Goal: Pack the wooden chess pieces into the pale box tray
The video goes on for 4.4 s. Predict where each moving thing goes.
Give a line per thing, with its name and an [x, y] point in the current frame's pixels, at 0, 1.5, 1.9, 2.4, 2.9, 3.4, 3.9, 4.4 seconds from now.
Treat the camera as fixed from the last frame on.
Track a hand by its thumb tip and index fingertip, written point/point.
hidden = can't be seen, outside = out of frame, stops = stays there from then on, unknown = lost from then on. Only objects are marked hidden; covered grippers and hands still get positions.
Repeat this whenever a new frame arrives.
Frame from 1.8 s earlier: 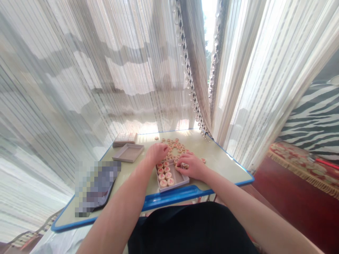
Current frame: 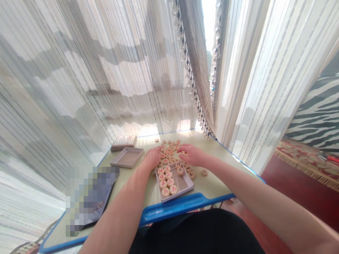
pale box tray: [174, 182] [174, 182] [174, 182] [175, 182] [174, 182] [168, 180] stops
left hand: [158, 154]/[163, 147] [164, 158]/[166, 161] [155, 166]/[155, 170] [156, 170]/[155, 172] [155, 169]/[155, 172] [151, 167]/[152, 170] stops
right hand: [181, 155]/[177, 154] [179, 153]/[175, 148] stops

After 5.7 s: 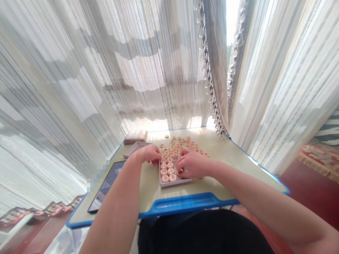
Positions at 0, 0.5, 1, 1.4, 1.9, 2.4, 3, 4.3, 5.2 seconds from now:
right hand: [181, 175]/[180, 177] [182, 174]/[184, 174] [183, 173]/[183, 173] [182, 174]/[182, 174] [183, 175]/[183, 175] [183, 171]/[177, 169] [182, 172]/[180, 170] [189, 146]/[190, 145] [190, 149]/[191, 147]

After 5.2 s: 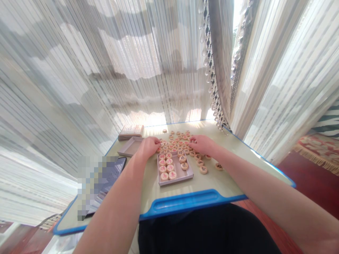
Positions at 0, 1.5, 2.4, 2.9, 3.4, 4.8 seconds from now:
round wooden chess piece: hidden hidden [177, 133] [183, 137] [189, 146] [198, 144]
right hand: [190, 144]/[190, 142] [192, 138]/[190, 138] [177, 134]/[177, 133] [182, 136]/[179, 136] [189, 148]/[186, 145] [199, 146]/[197, 142]

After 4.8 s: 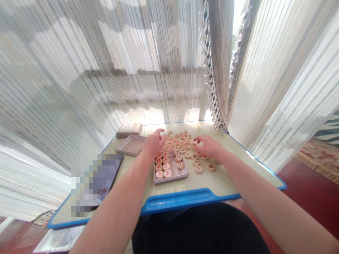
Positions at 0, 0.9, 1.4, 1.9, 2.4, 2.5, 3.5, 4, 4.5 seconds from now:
round wooden chess piece: [194, 145] [181, 153] [180, 162] [180, 162] stops
left hand: [165, 135]/[164, 131] [167, 135]/[167, 139] [169, 135]/[166, 143] [168, 135]/[165, 143] [166, 140]/[167, 142] [166, 142]/[168, 142] [161, 146]/[160, 142] [161, 147]/[157, 148] [159, 152]/[159, 150]
right hand: [195, 146]/[193, 143] [184, 156]/[180, 153] [181, 166]/[178, 164] [181, 166]/[178, 163] [187, 156]/[183, 155] [187, 155]/[182, 154] [186, 154]/[183, 152] stops

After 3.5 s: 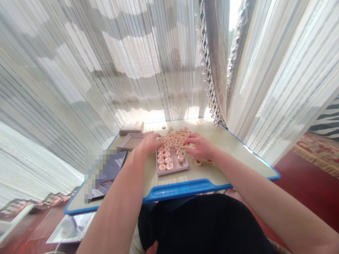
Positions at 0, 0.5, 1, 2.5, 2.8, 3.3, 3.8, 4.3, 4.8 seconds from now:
round wooden chess piece: hidden [160, 142] [160, 143] [179, 141] [182, 142] [183, 141] [179, 163] stops
left hand: [163, 142]/[161, 138] [162, 143]/[158, 144] [161, 147]/[161, 146] [180, 142]/[177, 145] [182, 143]/[180, 146] [183, 143]/[180, 147] [173, 150]/[171, 148] [174, 148]/[172, 147] [175, 148]/[172, 147]
right hand: [187, 149]/[183, 147] [187, 148]/[183, 147] [187, 148]/[184, 146] [182, 145]/[180, 141] [183, 145]/[180, 140] [183, 144]/[183, 140] [181, 169]/[179, 163] [178, 170]/[177, 163] [180, 169]/[177, 167]

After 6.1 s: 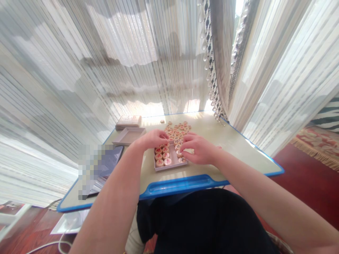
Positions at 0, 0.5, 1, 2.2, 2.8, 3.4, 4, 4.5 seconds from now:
left hand: [169, 143]/[169, 140] [167, 145]/[168, 140] [165, 133]/[166, 132] [158, 130]/[164, 129] [158, 134]/[164, 132] [156, 136]/[163, 131] [158, 136]/[163, 133] [160, 135]/[164, 135]
right hand: [183, 153]/[182, 156] [183, 150]/[182, 153] [192, 138]/[190, 129] [191, 139]/[191, 140] [194, 137]/[190, 136] [189, 139]/[187, 138] [189, 139]/[186, 139] [192, 137]/[189, 136]

